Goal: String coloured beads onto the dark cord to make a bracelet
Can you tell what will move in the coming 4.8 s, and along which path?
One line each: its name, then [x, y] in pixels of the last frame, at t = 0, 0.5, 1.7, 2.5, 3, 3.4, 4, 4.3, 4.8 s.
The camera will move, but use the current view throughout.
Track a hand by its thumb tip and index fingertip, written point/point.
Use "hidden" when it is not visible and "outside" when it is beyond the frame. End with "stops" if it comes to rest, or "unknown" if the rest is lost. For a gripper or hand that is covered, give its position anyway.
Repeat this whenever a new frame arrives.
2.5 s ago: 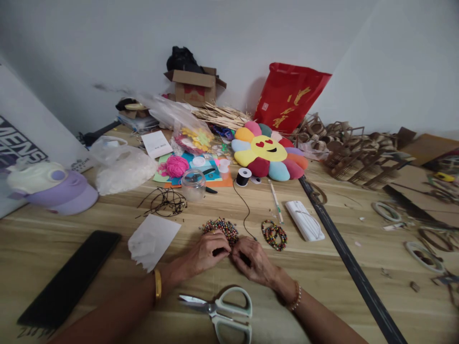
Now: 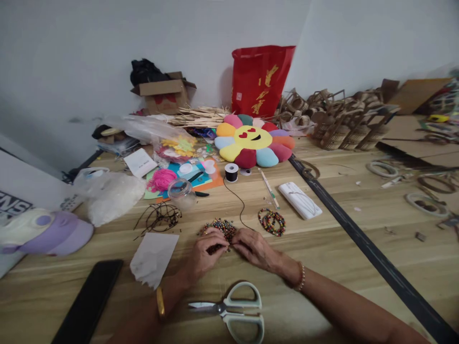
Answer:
left hand: [228, 246]/[230, 248] [227, 244]/[229, 246] [225, 241]/[226, 242] [219, 242]/[219, 243] [220, 246]/[219, 246] stops
right hand: [234, 246]/[232, 248] [235, 244]/[231, 245] [237, 238]/[234, 241] [229, 237]/[228, 243] [227, 241]/[226, 247] [225, 245]/[224, 250] stops

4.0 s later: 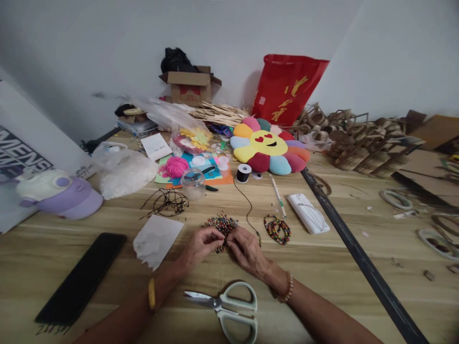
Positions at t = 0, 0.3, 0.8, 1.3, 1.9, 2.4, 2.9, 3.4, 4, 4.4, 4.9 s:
right hand: [229, 242]/[227, 246] [229, 243]/[226, 247] [228, 244]/[226, 247] [228, 243]/[226, 246] [227, 245]/[225, 248] [227, 246]/[226, 249] [228, 246]/[226, 248] [227, 247]/[225, 246] [226, 250]/[228, 251] [224, 250]/[223, 245] [227, 246]/[226, 247]

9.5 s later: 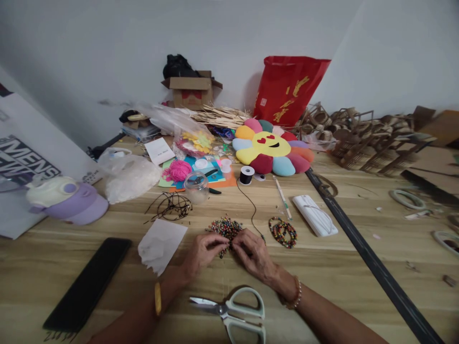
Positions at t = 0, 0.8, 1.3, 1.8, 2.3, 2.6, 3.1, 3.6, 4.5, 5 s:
left hand: [226, 246]/[229, 245] [224, 245]/[229, 246] [225, 246]/[230, 248] [224, 248]/[230, 247] [226, 247]/[226, 250] [228, 247]/[228, 252] [227, 247]/[227, 252] [226, 245]/[227, 250] [223, 251]/[223, 254] [221, 243]/[224, 248]

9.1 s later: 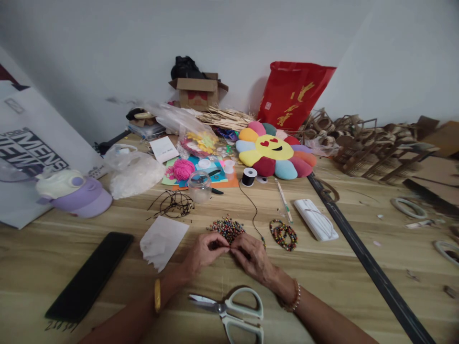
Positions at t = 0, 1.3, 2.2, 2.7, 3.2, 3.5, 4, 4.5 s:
right hand: [233, 250]/[231, 253] [233, 254]/[231, 255] [231, 253]/[231, 255] [238, 252]/[236, 253] [244, 241]/[240, 247] [231, 254]/[231, 249] [233, 249]/[233, 252] [233, 250]/[233, 253]

